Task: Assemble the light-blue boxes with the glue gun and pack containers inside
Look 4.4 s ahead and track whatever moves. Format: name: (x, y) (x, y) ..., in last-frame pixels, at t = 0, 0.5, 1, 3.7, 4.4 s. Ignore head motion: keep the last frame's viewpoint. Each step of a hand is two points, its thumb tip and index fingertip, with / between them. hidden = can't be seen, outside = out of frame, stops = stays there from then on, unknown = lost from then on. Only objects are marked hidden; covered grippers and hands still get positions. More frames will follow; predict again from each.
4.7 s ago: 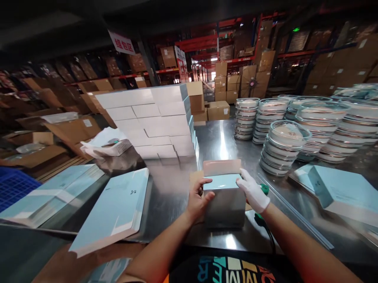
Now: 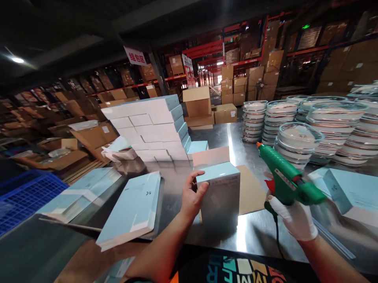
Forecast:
light-blue box: (219, 197) (221, 198) (224, 203) (227, 203) (225, 209)
green glue gun: (286, 177) (250, 187) (259, 191) (264, 191) (253, 193)
round clear-lidded containers: (299, 138) (299, 138) (299, 138) (229, 191) hidden
left hand: (206, 182)/(203, 175) (223, 192)/(215, 180) (209, 183)/(206, 175) unknown
right hand: (267, 194)/(266, 181) (244, 191)/(248, 197) (257, 180)/(259, 188) (238, 204)/(239, 182) (253, 206)/(259, 194)

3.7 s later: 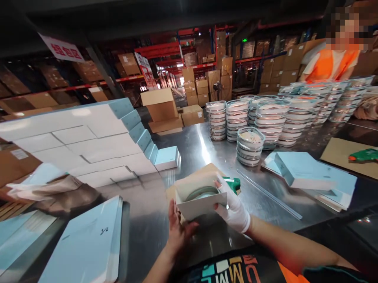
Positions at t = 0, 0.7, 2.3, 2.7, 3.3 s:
right hand: (212, 206)/(209, 182) (227, 200)/(231, 186) (229, 176)/(231, 181) (210, 191)/(208, 181) (215, 205)/(207, 203)

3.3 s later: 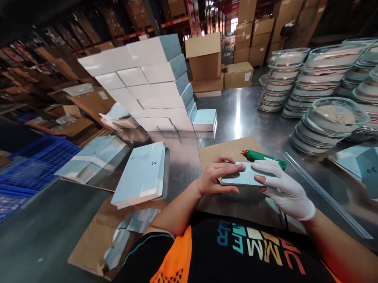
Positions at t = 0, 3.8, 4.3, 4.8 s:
light-blue box: (243, 176) (238, 118) stops
light-blue box: (141, 171) (227, 192) (237, 183) (236, 181)
green glue gun: (263, 159) hidden hidden (289, 150)
left hand: (240, 191)/(247, 174) (217, 172)/(208, 160) (238, 175)/(223, 160) (229, 171)/(214, 158)

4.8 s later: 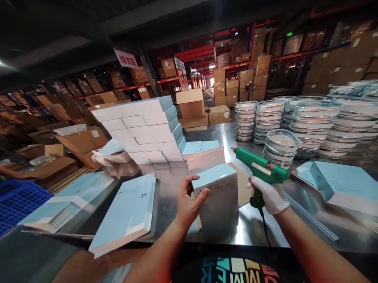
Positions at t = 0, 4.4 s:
light-blue box: (216, 197) (210, 192)
left hand: (207, 186)/(197, 179) (197, 186)/(194, 181)
right hand: (249, 173)/(248, 180) (250, 187)/(247, 180)

